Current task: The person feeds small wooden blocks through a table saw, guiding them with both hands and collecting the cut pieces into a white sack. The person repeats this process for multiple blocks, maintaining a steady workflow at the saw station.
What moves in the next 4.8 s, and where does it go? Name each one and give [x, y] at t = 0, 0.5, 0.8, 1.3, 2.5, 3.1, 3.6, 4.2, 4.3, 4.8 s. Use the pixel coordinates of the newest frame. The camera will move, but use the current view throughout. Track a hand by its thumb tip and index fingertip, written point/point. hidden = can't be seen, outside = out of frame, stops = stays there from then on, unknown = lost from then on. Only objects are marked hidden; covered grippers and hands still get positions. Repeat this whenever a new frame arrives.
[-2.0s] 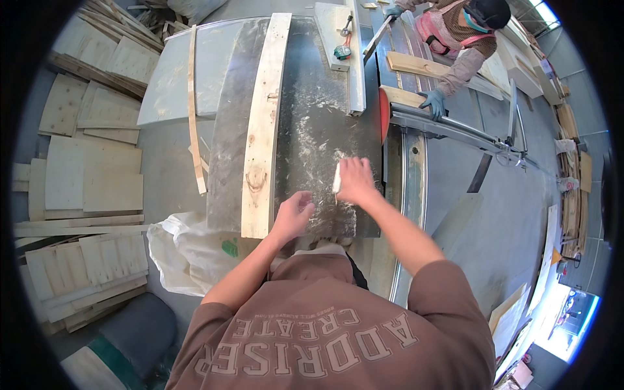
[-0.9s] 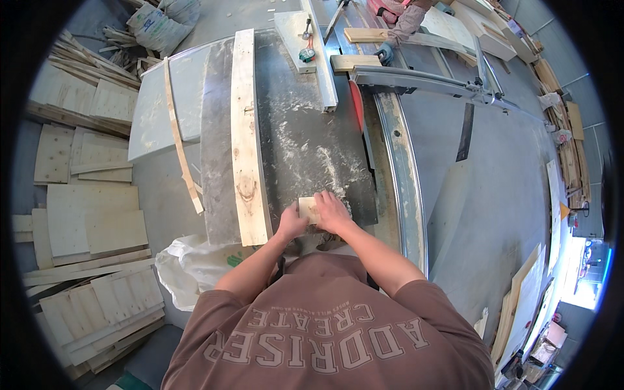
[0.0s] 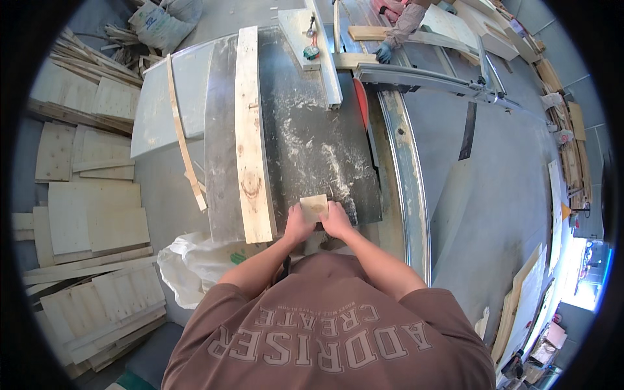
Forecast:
small square wooden block: hidden hidden hidden hidden [356, 136] [349, 146] [333, 167] [312, 196] [308, 201] [306, 203]
left hand: [313, 223]/[301, 206] [304, 224]/[305, 194] [301, 221]/[304, 198] [301, 221]/[304, 201] [303, 223]/[303, 196] [298, 229]/[281, 206] [302, 228]/[287, 207] [298, 211]/[304, 207] stops
right hand: [320, 215]/[328, 207] [328, 219]/[322, 195] [328, 210]/[322, 197] [327, 210]/[320, 198] [328, 195]/[324, 186] [355, 147]/[347, 131] [351, 144]/[345, 131] [302, 208]/[302, 192] [306, 211]/[314, 190] [310, 209]/[315, 183]

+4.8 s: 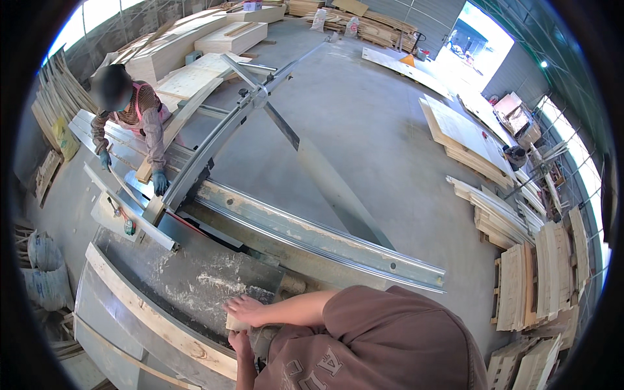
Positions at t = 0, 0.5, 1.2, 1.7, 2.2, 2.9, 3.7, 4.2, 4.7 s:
small square wooden block: hidden hidden hidden hidden [165, 221] [218, 247] [238, 317] [217, 344] outside
left hand: [245, 330]/[240, 322] [253, 326]/[225, 321] [251, 324]/[240, 317] [252, 327]/[241, 328] [250, 329]/[234, 333] [254, 335]/[238, 340] [250, 322]/[246, 325] [233, 343]/[225, 349] outside
right hand: [246, 319]/[224, 304] [241, 316]/[231, 311] [249, 323]/[247, 306] [257, 312]/[253, 302] [243, 303]/[238, 294] [226, 263]/[205, 258] [250, 317]/[236, 291] [235, 324]/[236, 324] [235, 348]/[236, 335]

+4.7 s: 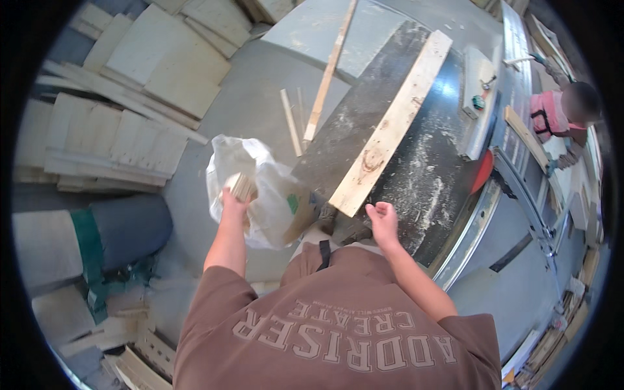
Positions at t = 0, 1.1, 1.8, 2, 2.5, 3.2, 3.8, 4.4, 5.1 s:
long wooden plank with a large knot: [401, 118] [406, 116] [495, 154] [523, 200] [531, 214] [528, 209] [532, 197] [562, 171] [562, 171]
left hand: [227, 185]/[235, 185] [243, 191]/[243, 194] [350, 181]/[336, 155] [366, 191]/[348, 156] [361, 188]/[343, 156] [359, 188]/[339, 155] [362, 184]/[348, 164] [423, 209]/[412, 239] [355, 199]/[338, 166]
right hand: [367, 205]/[376, 205] [360, 192]/[389, 195] [407, 261]/[438, 259] [437, 271]/[461, 276] [483, 247]/[487, 256] [486, 232]/[489, 239] [514, 216]/[501, 223] [424, 211]/[416, 222] [391, 228]/[389, 242]

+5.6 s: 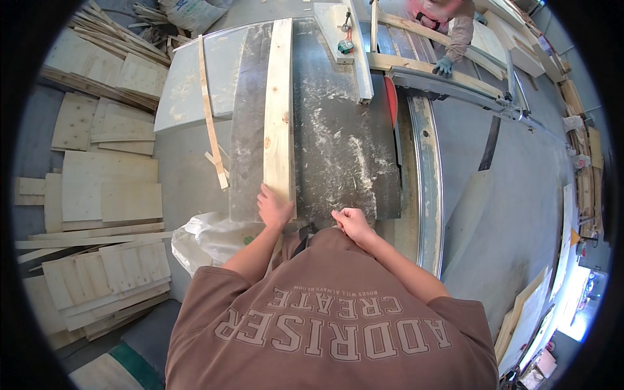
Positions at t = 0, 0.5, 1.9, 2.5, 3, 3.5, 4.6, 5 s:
small square wooden block: hidden hidden hidden [384, 130] [360, 156] [335, 183] [339, 186] [340, 185]
left hand: [292, 203]/[262, 186] [296, 207]/[264, 187] [307, 204]/[291, 185] [307, 206]/[293, 188] [298, 227]/[284, 212] [323, 212]/[312, 191] [328, 199]/[326, 172] [329, 203]/[329, 177]
right hand: [332, 211]/[337, 222] [332, 209]/[336, 221] [333, 202]/[337, 210] [351, 194]/[355, 190] [377, 135]/[374, 119] [342, 189]/[333, 169] [342, 202]/[352, 190] [343, 204]/[352, 191]

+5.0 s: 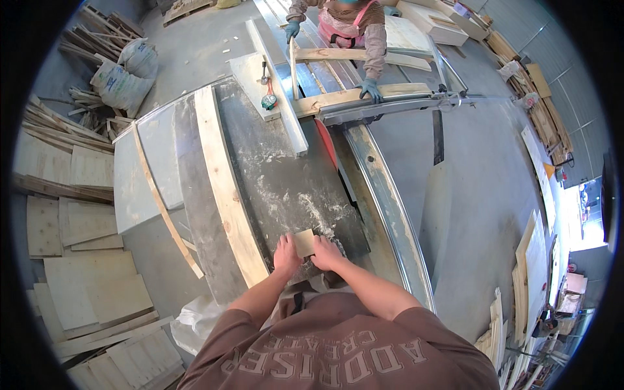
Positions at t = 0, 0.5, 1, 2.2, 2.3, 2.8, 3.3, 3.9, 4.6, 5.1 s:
small square wooden block: hidden hidden hidden [340, 177] [336, 181] [297, 243] [301, 243] stops
left hand: [301, 260]/[292, 238] [300, 261]/[287, 235] [301, 257]/[280, 235] [299, 262]/[274, 245] [298, 266]/[272, 250] [288, 255]/[287, 248] [300, 256]/[294, 244] [295, 254]/[292, 238] [298, 262]/[292, 238] [298, 262]/[292, 238]
right hand: [313, 258]/[318, 242] [315, 256]/[318, 240] [321, 243]/[323, 227] [325, 183]/[319, 169] [322, 189]/[315, 175] [304, 253]/[292, 230] [309, 260]/[317, 241] [316, 248]/[306, 231] stops

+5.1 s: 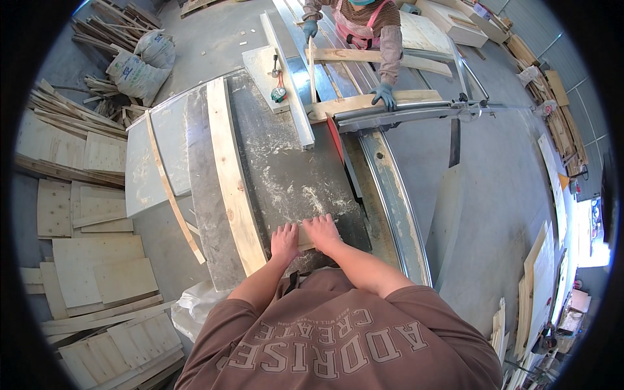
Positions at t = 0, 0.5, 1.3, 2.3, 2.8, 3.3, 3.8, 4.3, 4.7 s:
left hand: [298, 254]/[294, 230] [299, 255]/[294, 228] [300, 252]/[279, 235] [296, 243]/[288, 238] stops
right hand: [319, 244]/[310, 221] [319, 244]/[311, 221] [313, 213]/[315, 205] [302, 245]/[309, 237] [305, 250]/[312, 236] [312, 247]/[313, 229] stops

